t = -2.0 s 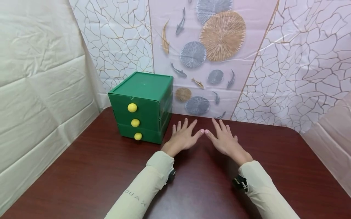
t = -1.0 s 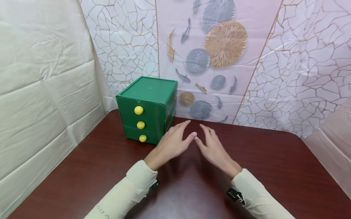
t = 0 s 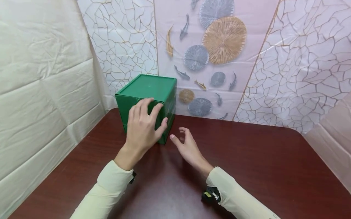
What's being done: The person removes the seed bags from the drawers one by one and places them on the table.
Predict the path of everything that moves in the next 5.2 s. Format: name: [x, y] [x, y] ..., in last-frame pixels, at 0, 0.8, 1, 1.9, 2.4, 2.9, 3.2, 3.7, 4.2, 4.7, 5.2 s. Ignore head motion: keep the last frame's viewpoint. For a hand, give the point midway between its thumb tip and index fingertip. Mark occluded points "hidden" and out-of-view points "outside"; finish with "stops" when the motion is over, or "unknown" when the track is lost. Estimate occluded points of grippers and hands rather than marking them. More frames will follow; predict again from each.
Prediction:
green three-drawer cabinet: [147, 102] [147, 102] [148, 103] [146, 104] [146, 105] [149, 105] [153, 105] [167, 108] [185, 111] [199, 113] [201, 115]
left hand: [167, 112] [165, 100] [166, 100] [165, 100] [165, 100] [168, 101] [175, 102] [192, 104] [212, 106] [227, 109] [231, 112]
right hand: [179, 131] [166, 125] [165, 124] [166, 115] [166, 114] [169, 115] [175, 116] [186, 118] [201, 123] [212, 128] [214, 131]

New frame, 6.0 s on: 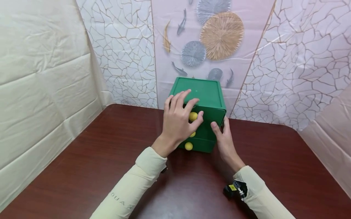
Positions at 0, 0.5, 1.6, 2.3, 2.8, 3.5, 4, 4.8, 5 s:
left hand: [202, 106] [175, 98] [173, 102] [173, 104] [173, 104] [173, 106] stops
right hand: [219, 115] [233, 108] [227, 111] [226, 112] [226, 112] [235, 103] [227, 89] [223, 92] [222, 92]

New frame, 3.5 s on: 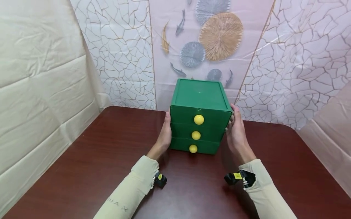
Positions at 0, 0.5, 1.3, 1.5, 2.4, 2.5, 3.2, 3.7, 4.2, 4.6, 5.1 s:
left hand: [173, 108] [172, 109] [172, 110] [172, 109] [170, 103] [175, 109] [200, 149] [196, 150] [196, 147] [196, 148] [194, 151]
right hand: [235, 104] [227, 91] [223, 93] [222, 94] stops

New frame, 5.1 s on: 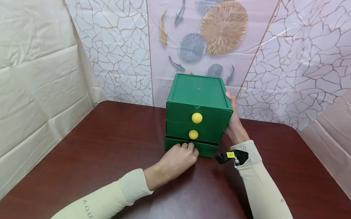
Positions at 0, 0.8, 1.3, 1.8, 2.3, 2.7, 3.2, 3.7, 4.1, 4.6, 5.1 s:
green drawer with yellow knob: [191, 147] [191, 151] [191, 152] [191, 154] [191, 156] [191, 158] [190, 160] [191, 162] stops
left hand: [192, 151] [194, 157] [195, 160] [195, 165] [196, 171] [196, 175] [196, 181] [199, 190] [197, 195] [197, 196] [197, 187]

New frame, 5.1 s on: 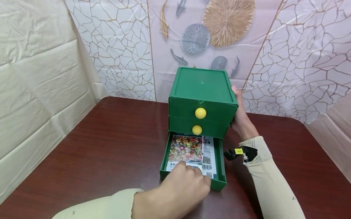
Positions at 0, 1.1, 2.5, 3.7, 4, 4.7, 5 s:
seed bag with colorful flower print: [185, 151] [185, 151] [196, 153] [196, 153] [197, 154] [194, 154] [194, 153]
left hand: [201, 185] [197, 161] [196, 151] [195, 148] [195, 149] [192, 148] [192, 150]

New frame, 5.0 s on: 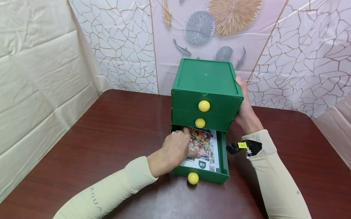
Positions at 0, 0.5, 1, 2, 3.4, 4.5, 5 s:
seed bag with colorful flower print: [197, 147] [197, 147] [195, 145] [191, 145] [184, 148] [180, 157] [177, 155]
left hand: [195, 144] [191, 138] [188, 133] [180, 135] [174, 140] [173, 151] [169, 148]

